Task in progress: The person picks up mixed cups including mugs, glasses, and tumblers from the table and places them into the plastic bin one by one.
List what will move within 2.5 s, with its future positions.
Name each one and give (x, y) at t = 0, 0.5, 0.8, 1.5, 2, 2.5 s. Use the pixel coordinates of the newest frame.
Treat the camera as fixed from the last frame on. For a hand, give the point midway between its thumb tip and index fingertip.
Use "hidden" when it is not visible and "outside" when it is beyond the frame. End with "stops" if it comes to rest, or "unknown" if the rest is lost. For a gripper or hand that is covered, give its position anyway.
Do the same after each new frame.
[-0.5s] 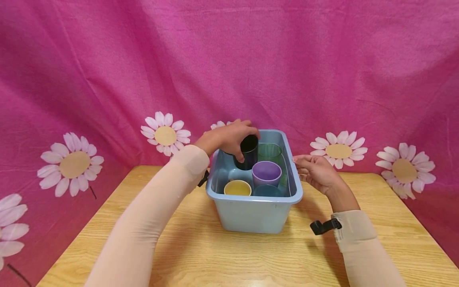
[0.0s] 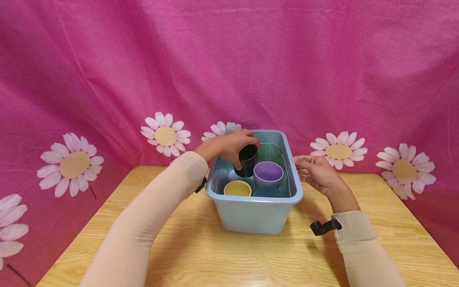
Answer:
black cup: (246, 161) (244, 168) (243, 170) (243, 173) stops
left hand: (252, 158) (250, 166) (249, 169) (249, 173) stops

